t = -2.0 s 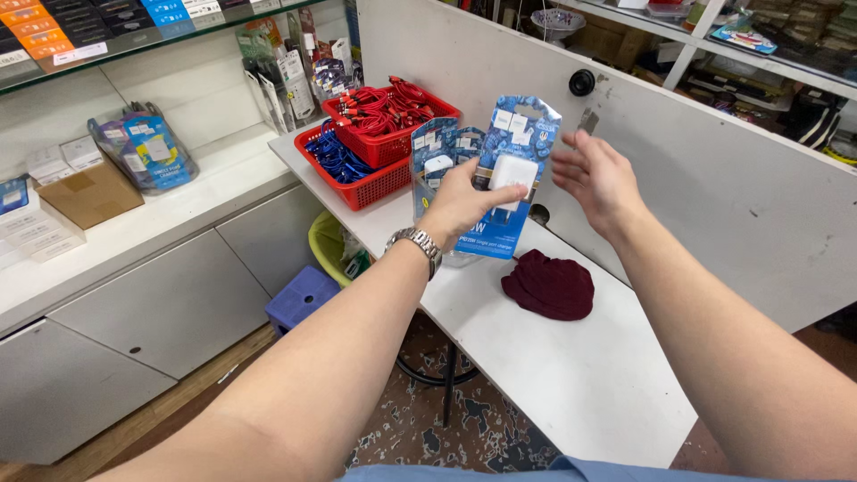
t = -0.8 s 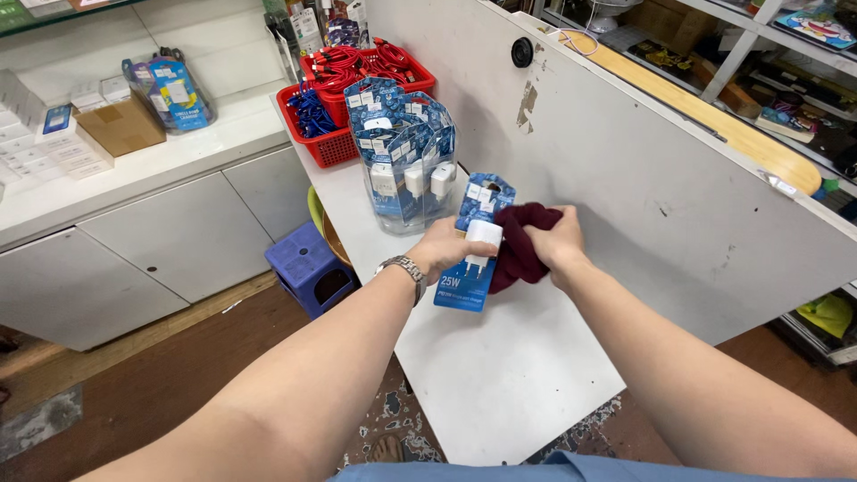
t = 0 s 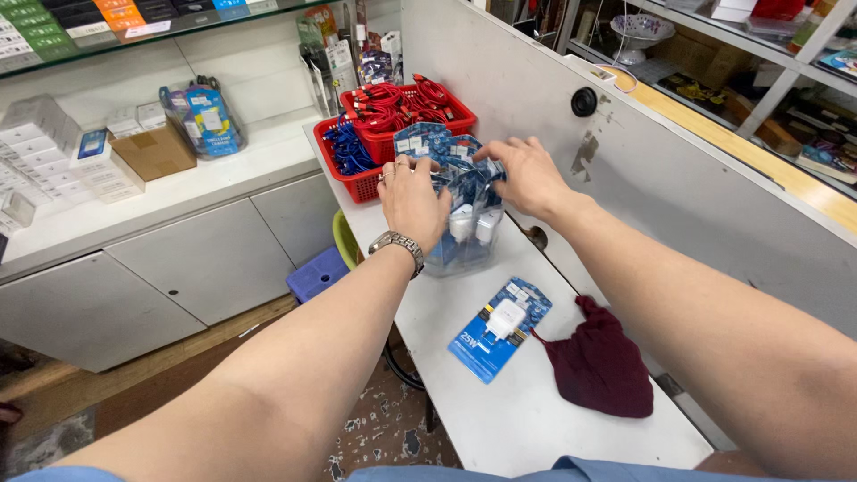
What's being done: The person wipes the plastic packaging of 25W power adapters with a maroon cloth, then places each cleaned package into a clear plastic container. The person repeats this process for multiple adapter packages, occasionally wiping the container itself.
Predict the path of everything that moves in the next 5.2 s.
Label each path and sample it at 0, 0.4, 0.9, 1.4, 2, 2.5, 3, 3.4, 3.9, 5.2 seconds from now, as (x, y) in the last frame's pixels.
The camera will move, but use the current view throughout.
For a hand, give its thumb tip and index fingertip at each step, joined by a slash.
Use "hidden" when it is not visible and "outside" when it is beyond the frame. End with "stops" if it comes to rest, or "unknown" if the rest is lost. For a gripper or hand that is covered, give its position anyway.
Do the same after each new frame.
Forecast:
blue 25W adapter package: hidden (470, 189) (555, 172) (536, 330) (527, 337) stops
blue 25W adapter package: (422, 154) (404, 156) (434, 151) (568, 237) (526, 298) (507, 289) stops
blue 25W adapter package: hidden hidden hidden hidden hidden (477, 208) (516, 127) (524, 268) (497, 266) (497, 266)
left hand: (448, 191)/(438, 172) (416, 186)/(420, 174) (426, 85)/(418, 82) (562, 167)/(561, 156) (507, 233)/(504, 231) (470, 197)/(462, 191) (473, 139)/(467, 140) (478, 256)/(475, 257) (460, 233)/(455, 237) (411, 143)/(413, 152)
right hand: (498, 189)/(482, 161) (468, 175)/(467, 167) (620, 116)/(624, 110) (562, 276)/(560, 252) (542, 313)/(571, 271) (497, 188)/(485, 170) (568, 84)/(565, 83) (578, 259)/(579, 246) (532, 218)/(542, 203) (568, 237)/(565, 239)

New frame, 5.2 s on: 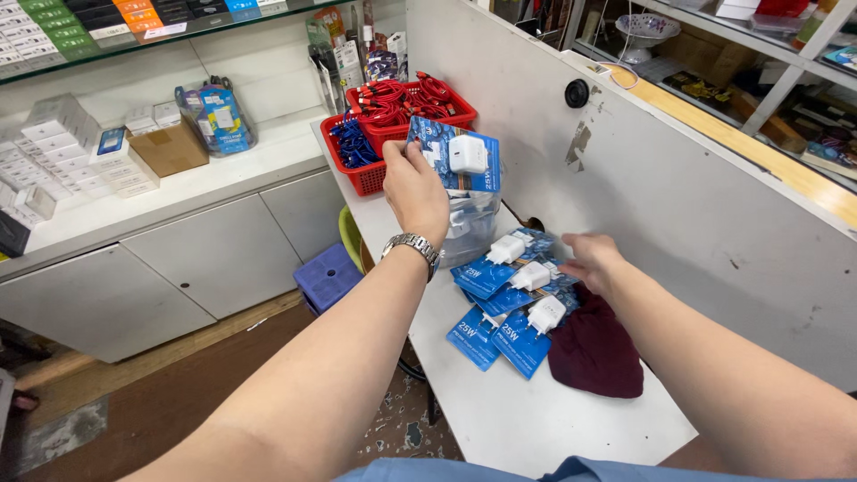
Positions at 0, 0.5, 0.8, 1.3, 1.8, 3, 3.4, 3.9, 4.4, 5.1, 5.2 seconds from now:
blue 25W adapter package: (455, 154) (530, 133) (533, 237) (540, 350) stops
blue 25W adapter package: hidden hidden (472, 188) (472, 188) (467, 184) (537, 269) (534, 292) (531, 297) (551, 300) stops
blue 25W adapter package: hidden hidden (447, 174) (447, 174) (447, 173) (513, 241) (510, 260) (520, 257) (519, 266) stops
left hand: (411, 142)/(413, 150) (466, 131)/(466, 136) (481, 243)/(484, 253) (448, 184)/(441, 192) (439, 208)/(441, 198) (528, 287)/(501, 250) (515, 306)/(492, 270) (510, 265)/(479, 238) (411, 176)/(412, 173) (425, 246)/(449, 219) (432, 246)/(452, 227)
right hand: (565, 234)/(563, 237) (561, 176)/(534, 193) (561, 243)/(554, 249) (531, 207)/(557, 191) (488, 182)/(488, 177) (575, 257)/(582, 255) (565, 278)/(570, 251) (542, 262)/(559, 246) (458, 194)/(457, 171) (574, 94)/(575, 104) (582, 110)/(581, 113)

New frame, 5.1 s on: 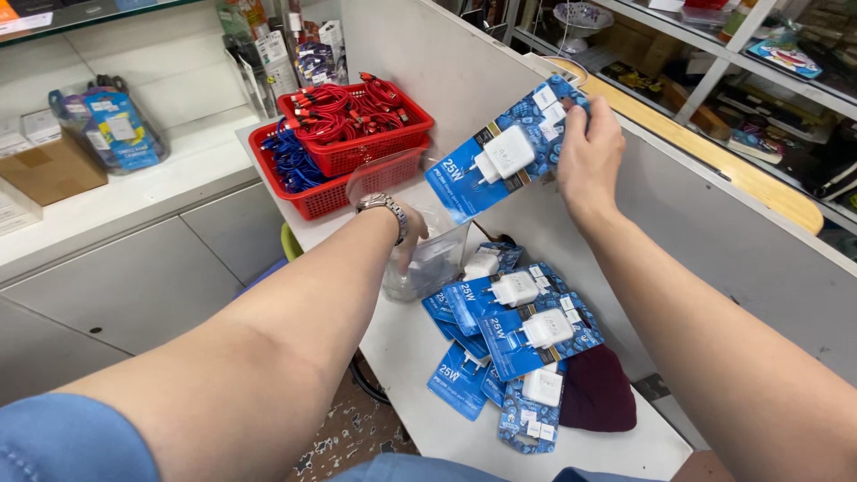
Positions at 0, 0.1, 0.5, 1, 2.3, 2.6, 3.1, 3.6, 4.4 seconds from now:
maroon cloth: (597, 391) (597, 391) (597, 391) (597, 391) (597, 391) (597, 391) (591, 387) (625, 322) (493, 212)
clear plastic container: (418, 230) (418, 230) (418, 230) (418, 230) (418, 230) (418, 230) (418, 230) (418, 230) (384, 201)
blue 25W adapter package: (541, 333) (541, 333) (541, 333) (541, 333) (542, 348) (516, 310) (544, 328) stops
blue 25W adapter package: (506, 150) (509, 167) (484, 252) hidden (460, 316) stops
blue 25W adapter package: hidden hidden (420, 158) (484, 244) (433, 282) stops
left hand: (399, 274)/(423, 237) (406, 272)/(427, 246) (401, 140)/(406, 132) (479, 201)/(478, 175) (466, 354)/(418, 302) (460, 349)/(412, 302) (544, 368)/(547, 314) (552, 396)/(556, 343) (364, 173)/(351, 191)
right hand: (573, 104)/(572, 114) (582, 123)/(579, 125) (535, 225)/(534, 217) (545, 200)/(527, 208) (534, 353)/(547, 317) (504, 327)/(512, 312) (580, 373)/(607, 340) (641, 290)/(628, 283) (517, 194)/(495, 193)

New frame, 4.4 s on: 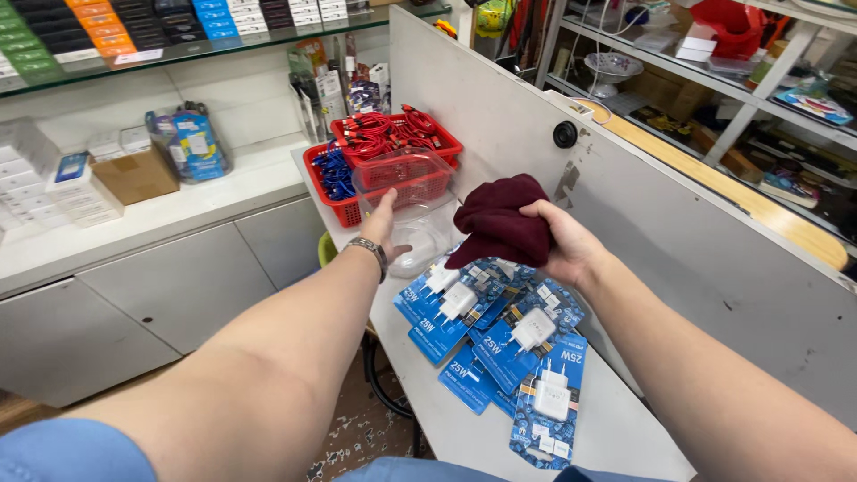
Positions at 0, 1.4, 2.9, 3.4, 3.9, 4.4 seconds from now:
maroon cloth: (502, 222) (344, 323) outside outside outside outside
clear plastic container: (408, 212) (373, 398) outside outside outside outside
left hand: (393, 190)/(380, 208) (295, 384)/(284, 309) (233, 481)/(238, 441) outside outside outside
right hand: (523, 208)/(505, 209) (317, 366)/(298, 331) outside outside outside (301, 438)/(300, 397)

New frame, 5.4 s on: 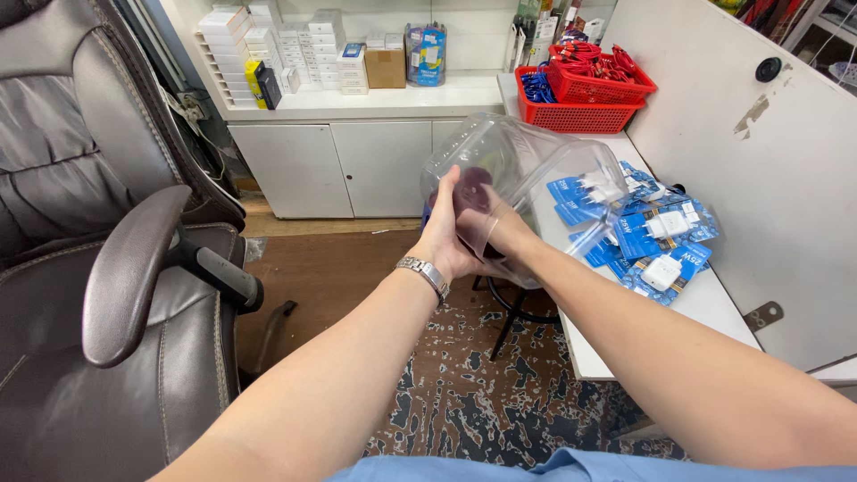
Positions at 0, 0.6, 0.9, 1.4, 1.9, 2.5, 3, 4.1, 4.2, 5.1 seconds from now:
maroon cloth: (477, 208) (488, 179) (455, 210) (491, 192) (472, 216) (489, 207) (481, 233) (490, 216) (490, 217) (430, 211)
clear plastic container: (522, 198) (522, 206) (520, 210) (509, 193) (516, 192) (484, 173) (487, 180) (529, 192) (526, 196) (433, 192)
left hand: (454, 166)/(491, 210) (458, 169)/(493, 203) (447, 169)/(472, 213) (441, 152)/(463, 194) (447, 152)/(480, 187) (436, 130)/(464, 183) (428, 139)/(478, 175) (470, 158)/(498, 192) (465, 158)/(495, 185) (368, 164)/(418, 185)
right hand: (462, 217)/(461, 185) (471, 183)/(486, 140) (440, 224)/(426, 195) (467, 208)/(492, 164) (458, 200)/(463, 198) (494, 185)/(496, 174) (488, 204)/(473, 210) (469, 201)/(483, 187) (471, 199)/(470, 198) (443, 175)/(420, 187)

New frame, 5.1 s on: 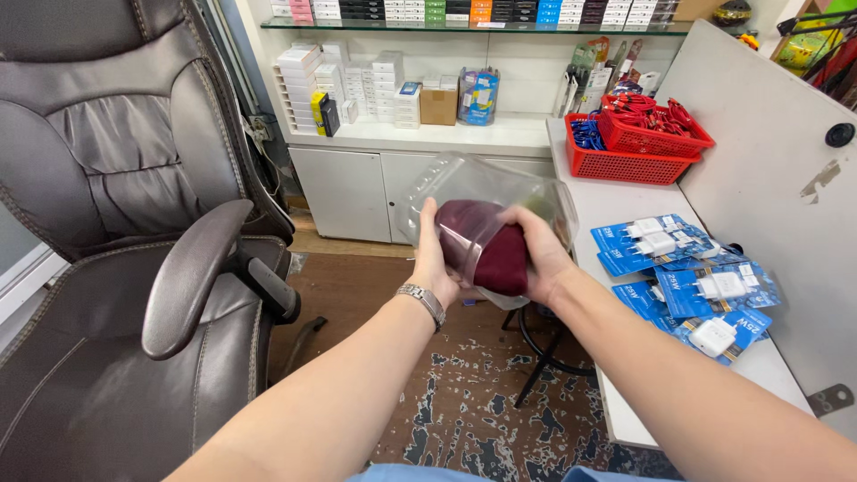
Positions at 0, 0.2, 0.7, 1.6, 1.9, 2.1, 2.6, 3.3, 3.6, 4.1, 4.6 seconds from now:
maroon cloth: (482, 244) (481, 226) (497, 273) (622, 306) (644, 347) (630, 361) (630, 361) (630, 361) (630, 361) (624, 364) (660, 295)
clear plastic container: (485, 225) (494, 232) (520, 251) (528, 245) (554, 227) (580, 214) (605, 164) (618, 171) stops
blue 25W adapter package: (653, 245) (653, 245) (653, 245) (653, 245) (653, 245) (653, 245) (653, 245) (653, 245) (653, 245) (631, 242) (632, 249)
left hand: (427, 195)/(470, 217) (432, 206)/(471, 228) (461, 202)/(500, 246) (476, 225)/(508, 265) (485, 227)/(520, 262) (507, 206)/(553, 250) (553, 168)/(548, 161) (588, 182)/(581, 172) (600, 212)/(597, 228) (621, 273)/(615, 262) (629, 264)/(616, 256)
right hand: (498, 210)/(474, 220) (535, 183)/(483, 197) (486, 265)/(472, 255) (658, 269)/(634, 278) (636, 335)/(645, 319) (653, 251)/(642, 257) (637, 187)/(634, 191) (646, 172)/(647, 191) (642, 207)/(637, 221) (606, 346)/(621, 326) (696, 269)/(684, 276)

